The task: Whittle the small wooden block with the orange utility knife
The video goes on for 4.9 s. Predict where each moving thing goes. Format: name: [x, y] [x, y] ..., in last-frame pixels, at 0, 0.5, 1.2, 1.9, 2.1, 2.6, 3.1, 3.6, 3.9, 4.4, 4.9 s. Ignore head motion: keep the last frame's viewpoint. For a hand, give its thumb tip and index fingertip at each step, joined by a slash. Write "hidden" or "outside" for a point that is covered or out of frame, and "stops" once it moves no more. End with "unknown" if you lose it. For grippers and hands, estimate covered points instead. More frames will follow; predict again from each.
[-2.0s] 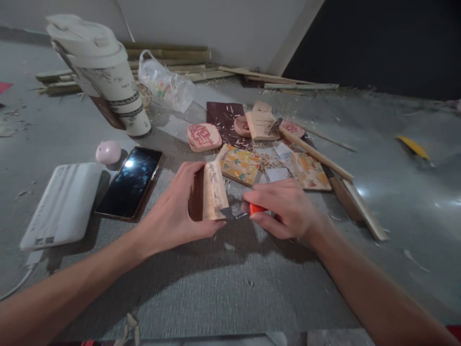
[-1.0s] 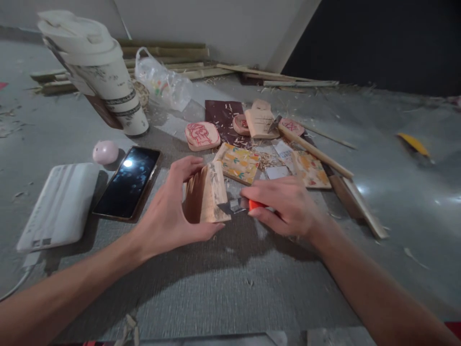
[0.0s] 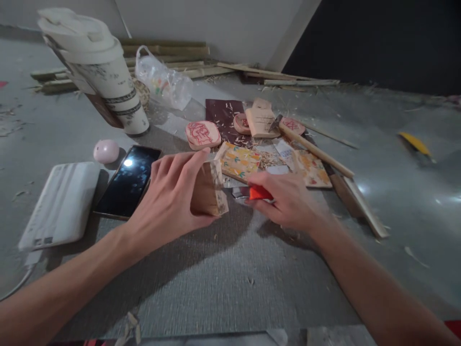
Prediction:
small wooden block: [210, 189] [216, 200] stops
orange utility knife: [254, 193] [243, 201] [235, 205] [230, 202] [236, 203] [234, 204] [231, 204] [231, 204] [234, 204] [230, 199] [228, 200]
left hand: [212, 210]/[214, 152] [215, 224]/[226, 183] [200, 205]/[212, 204] [204, 199]/[209, 205] [205, 197]/[210, 203] [204, 195]/[210, 203] [203, 196]/[208, 204] [202, 196]/[207, 204] [206, 195]/[208, 204] [203, 196]/[206, 203] [203, 197]/[207, 200]
right hand: [246, 198]/[246, 186] [240, 203]/[242, 203] [231, 205]/[240, 207] [228, 208]/[237, 206] [231, 206]/[240, 205] [233, 206]/[241, 206] [233, 206]/[238, 206] [232, 206]/[238, 204] [233, 205]/[239, 202] [231, 205]/[236, 204] [233, 204]/[234, 204]

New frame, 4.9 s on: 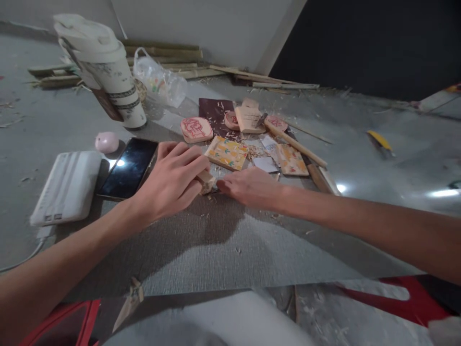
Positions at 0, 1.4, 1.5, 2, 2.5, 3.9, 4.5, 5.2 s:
small wooden block: [207, 182] [199, 173] [203, 177] [206, 182] [200, 169] [207, 181] [207, 181] [211, 183]
orange utility knife: [220, 185] [246, 157] [248, 160] [255, 166] [245, 169] [224, 193] stops
left hand: [197, 177]/[201, 180] [192, 183]/[192, 174] [196, 190]/[196, 179] [212, 202]/[222, 164] [202, 176]/[214, 159] [210, 200]/[202, 201] [207, 199]/[199, 205] [209, 201]/[202, 202]
right hand: [224, 189]/[225, 189] [227, 157]/[231, 166] [228, 157]/[230, 165] [234, 165]/[235, 166] [232, 170]/[228, 164] [212, 197]/[224, 201] [218, 196]/[224, 202] [220, 193]/[227, 205]

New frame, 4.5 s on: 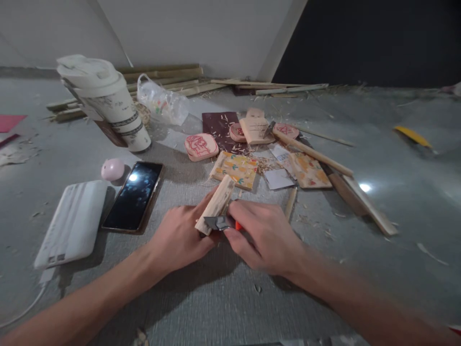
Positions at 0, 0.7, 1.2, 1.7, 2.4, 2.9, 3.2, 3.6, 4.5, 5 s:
small wooden block: [215, 205] [219, 206] [222, 203] [226, 215] [219, 204] [220, 200] [222, 198] [224, 205] [219, 218] [221, 219]
orange utility knife: [234, 224] [230, 225] [232, 219] [265, 166] [231, 225] [236, 206] [238, 204] [250, 189] [244, 200] [248, 199]
left hand: [216, 226]/[207, 233] [218, 228]/[210, 228] [219, 225]/[211, 237] [224, 232]/[223, 211] [218, 226]/[208, 235] [219, 219]/[210, 229] [219, 217]/[209, 232] [219, 221]/[217, 205] [219, 229]/[223, 185] [175, 228]/[214, 168]
right hand: [227, 227]/[236, 233] [230, 227]/[239, 237] [237, 207]/[242, 222] [273, 165]/[271, 185] [236, 211]/[242, 229] [245, 198]/[247, 212] [247, 194]/[250, 209] [257, 182]/[258, 199] [250, 193]/[257, 210] [253, 191]/[262, 208]

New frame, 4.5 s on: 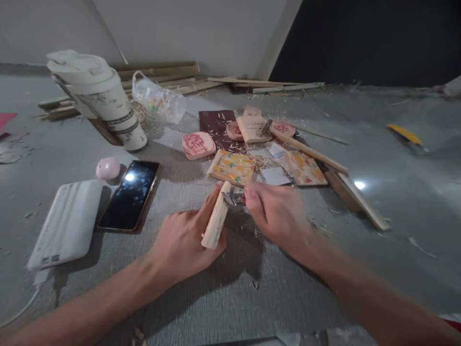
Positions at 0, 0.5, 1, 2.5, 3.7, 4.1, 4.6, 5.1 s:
left hand: [217, 227]/[220, 184] [171, 226]/[211, 166] [197, 190]/[205, 167] [219, 253]/[229, 182] [208, 204]/[206, 213] [209, 204]/[210, 210] [210, 228]/[198, 239] [232, 246]/[202, 239]

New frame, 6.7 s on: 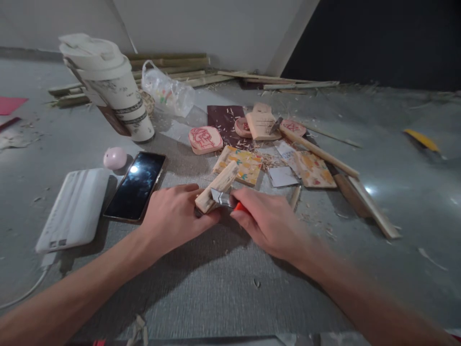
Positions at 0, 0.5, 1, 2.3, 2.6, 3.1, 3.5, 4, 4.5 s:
orange utility knife: [236, 205] [229, 220] [230, 219] [240, 206] [240, 205] [240, 205] [240, 204] [242, 200] [245, 197]
left hand: [217, 206]/[202, 208] [207, 209]/[200, 210] [209, 209]/[200, 211] [215, 204]/[206, 204] stops
right hand: [232, 212]/[234, 211] [223, 230]/[224, 222] [223, 228]/[225, 221] [232, 215]/[239, 214] [232, 214]/[240, 214] [232, 214]/[238, 213] [232, 215]/[238, 214] [235, 207]/[239, 201] [236, 205]/[242, 204]

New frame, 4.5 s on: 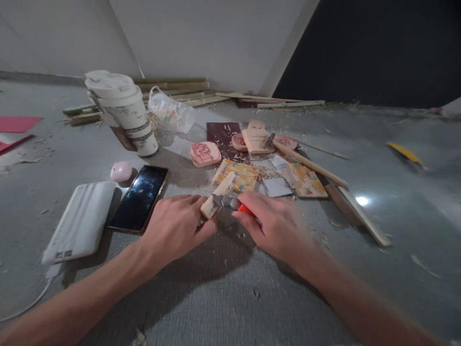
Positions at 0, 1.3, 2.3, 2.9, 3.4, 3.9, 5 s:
orange utility knife: [241, 207] [240, 216] [237, 221] [238, 219] [254, 194] [233, 218] [238, 210]
left hand: [212, 211]/[201, 219] [213, 215]/[201, 222] [212, 218]/[201, 222] [211, 213]/[198, 223] [213, 211]/[196, 229] stops
right hand: [233, 215]/[239, 214] [233, 223]/[238, 225] [227, 229]/[238, 230] [230, 224]/[237, 224] [245, 198]/[248, 202] [225, 226]/[234, 227] [230, 213]/[237, 217]

